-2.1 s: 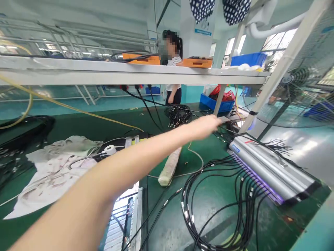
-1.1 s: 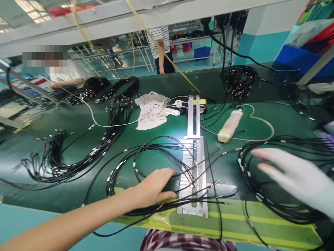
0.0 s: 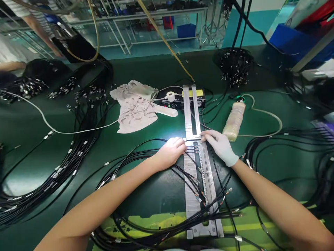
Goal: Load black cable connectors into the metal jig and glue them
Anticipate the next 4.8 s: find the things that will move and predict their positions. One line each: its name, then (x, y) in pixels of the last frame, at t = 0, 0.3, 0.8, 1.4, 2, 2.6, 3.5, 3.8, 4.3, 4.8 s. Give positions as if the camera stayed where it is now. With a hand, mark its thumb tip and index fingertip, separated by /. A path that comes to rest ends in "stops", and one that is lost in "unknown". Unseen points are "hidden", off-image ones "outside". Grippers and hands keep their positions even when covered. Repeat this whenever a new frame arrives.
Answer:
black cable with metal connector: hidden (178, 168) (180, 167) (184, 153) (184, 153) (183, 154) (186, 153) (182, 153) stops
black cable with metal connector: hidden hidden hidden hidden hidden hidden hidden (176, 188) (179, 178) (184, 165)
left hand: (185, 152)/(185, 153) (172, 160)/(175, 160) (175, 164)/(175, 166) (178, 155)/(185, 152) (179, 157)/(185, 154) (180, 158)/(187, 154) (189, 162)/(195, 156) (174, 189)/(176, 186) (174, 177)/(172, 179) (180, 166)/(182, 165)
right hand: (206, 135)/(201, 135) (206, 134)/(201, 133) (212, 145)/(208, 143) stops

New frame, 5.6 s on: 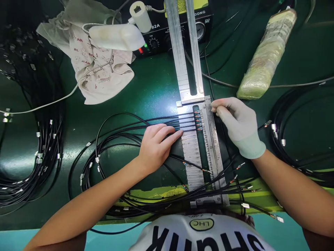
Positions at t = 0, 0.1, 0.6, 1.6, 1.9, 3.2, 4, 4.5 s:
black cable with metal connector: (188, 162) (188, 162) (188, 165) (182, 131) (182, 131) (179, 132) stops
black cable with metal connector: hidden hidden hidden (176, 153) (176, 153) (183, 137) stops
left hand: (173, 139)/(182, 133) (170, 140)/(180, 132) (189, 174)/(189, 164) (177, 143)/(188, 135) (182, 142)/(192, 135) (183, 147)/(195, 141) (183, 149)/(193, 142) (169, 185)/(170, 184)

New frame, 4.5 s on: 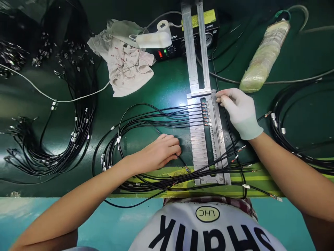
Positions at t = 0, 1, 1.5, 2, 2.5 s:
black cable with metal connector: (177, 155) (194, 125) (191, 125) (190, 127) (187, 140)
left hand: (177, 156)/(177, 157) (187, 128)/(198, 126) (189, 129)/(199, 126) (185, 137)/(195, 128) (183, 189)/(182, 182)

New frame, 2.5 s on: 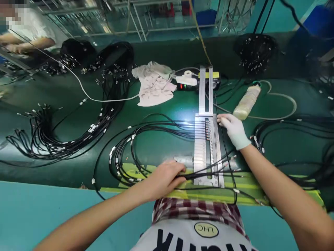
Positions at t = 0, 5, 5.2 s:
black cable with metal connector: hidden (186, 150) (192, 135)
left hand: (186, 179)/(185, 175) (190, 153)/(189, 150) (191, 139)/(192, 140)
right hand: (221, 118)/(218, 117) (220, 137)/(217, 135) (219, 133)/(216, 133)

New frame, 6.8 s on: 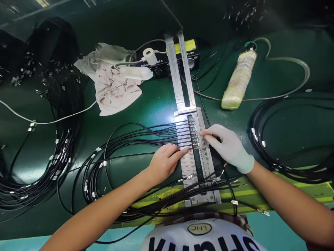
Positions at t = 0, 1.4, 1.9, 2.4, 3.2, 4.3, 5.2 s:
black cable with metal connector: hidden (194, 186) (190, 177) (180, 161) (180, 151) (182, 152) (178, 160)
right hand: (207, 137)/(201, 135) (197, 187)/(198, 174) (198, 173)/(201, 167) (213, 143)/(210, 136) (210, 133)/(206, 131) (211, 132)/(207, 131) (213, 138)/(208, 135)

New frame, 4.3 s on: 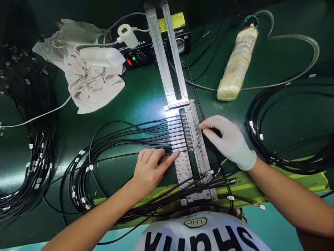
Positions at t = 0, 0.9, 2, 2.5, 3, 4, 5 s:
black cable with metal connector: (174, 153) (170, 163) hidden hidden hidden hidden hidden
black cable with metal connector: hidden hidden (149, 164) (149, 164) (149, 164) (160, 160) (168, 168)
left hand: (168, 161)/(178, 152) (175, 202)/(175, 185) unknown
right hand: (206, 129)/(200, 129) (207, 136)/(202, 133) unknown

